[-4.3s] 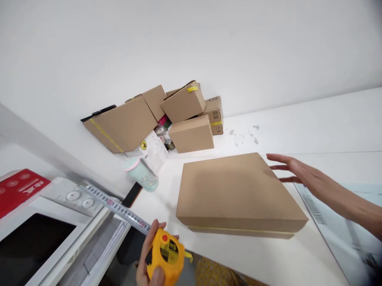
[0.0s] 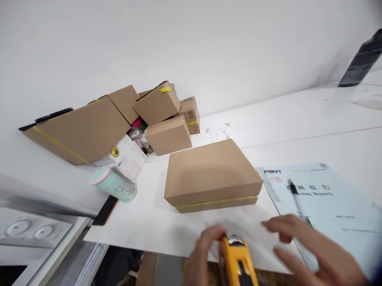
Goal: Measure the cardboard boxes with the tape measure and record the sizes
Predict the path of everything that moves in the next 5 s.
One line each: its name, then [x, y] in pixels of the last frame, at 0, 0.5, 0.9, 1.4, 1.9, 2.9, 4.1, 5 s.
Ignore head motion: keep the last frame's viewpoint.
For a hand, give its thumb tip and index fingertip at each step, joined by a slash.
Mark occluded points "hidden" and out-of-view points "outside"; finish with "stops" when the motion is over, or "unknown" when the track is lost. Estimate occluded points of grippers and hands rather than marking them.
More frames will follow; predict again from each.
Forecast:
yellow tape measure: [237, 262] [184, 171] [179, 172] stops
black and clear pen: [298, 203] [303, 211] [353, 186] [325, 193] [321, 192] [317, 196] [318, 195] [320, 195]
left hand: [232, 280]/[207, 226] [195, 176]/[190, 160] outside/[301, 227] [327, 283]/[301, 220] [323, 275]/[301, 219] [324, 282]/[300, 219] stops
right hand: [282, 226]/[278, 217] [292, 192]/[290, 190] [308, 183]/[302, 189] [281, 188]/[284, 197] [281, 192]/[285, 200] [280, 195]/[289, 204] stops

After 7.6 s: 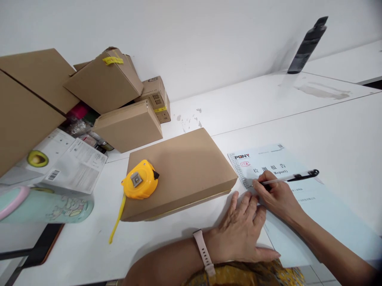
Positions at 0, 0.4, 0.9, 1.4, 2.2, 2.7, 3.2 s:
yellow tape measure: [140, 180] [140, 180] [140, 180] [140, 180] [141, 178] outside outside
black and clear pen: [285, 179] [286, 178] [288, 179] [259, 194] [260, 192] [298, 226] [298, 226]
left hand: [285, 258]/[264, 206] [286, 259]/[263, 206] [287, 260]/[263, 207] [288, 257]/[266, 212] [151, 188]/[139, 175] outside outside
right hand: [253, 181]/[260, 187] [254, 181]/[260, 187] [255, 179]/[261, 185] [267, 184]/[247, 168] [262, 175]/[251, 168] outside outside

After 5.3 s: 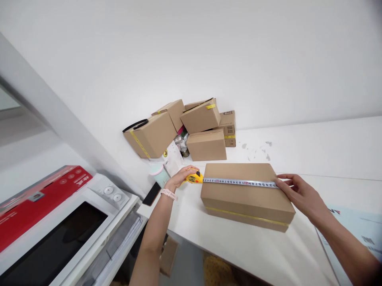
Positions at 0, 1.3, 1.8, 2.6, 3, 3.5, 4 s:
brown cardboard box with yellow tape: [245, 195] [245, 195] [245, 195] [244, 190] [266, 199] [262, 197] [262, 199]
yellow tape measure: [194, 176] [254, 240] [252, 240] [194, 209] [191, 196] [256, 260] [281, 263]
left hand: [198, 170]/[200, 169] [255, 220]/[258, 217] [251, 217]/[257, 215] [190, 200]/[195, 193] [186, 185]/[194, 179] [255, 229]/[268, 233] [289, 236]/[287, 241]
right hand: [275, 178]/[277, 179] [236, 162]/[241, 165] [236, 162]/[244, 165] [303, 211]/[290, 196] [306, 196]/[303, 177] [291, 180]/[284, 167] [254, 164]/[252, 168]

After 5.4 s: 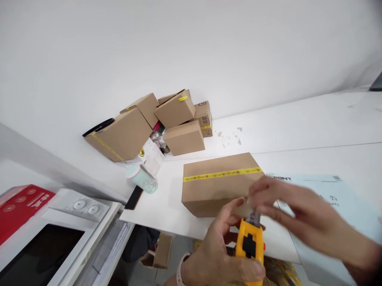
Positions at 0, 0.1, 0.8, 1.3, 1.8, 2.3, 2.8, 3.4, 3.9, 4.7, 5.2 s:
brown cardboard box with yellow tape: [222, 184] [222, 184] [225, 182] [220, 172] stops
yellow tape measure: [250, 245] [248, 248] [169, 195] [173, 189] [207, 162] [202, 166] stops
black and clear pen: [304, 227] [304, 227] [304, 227] [304, 227] [290, 207] [341, 204] [321, 205] [317, 201] stops
right hand: [260, 201]/[252, 201] [258, 225]/[244, 223] [260, 179]/[253, 165] [261, 195]/[262, 182] [283, 201]/[288, 195] [318, 192]/[318, 196] [288, 197]/[291, 202] [289, 202]/[298, 211] stops

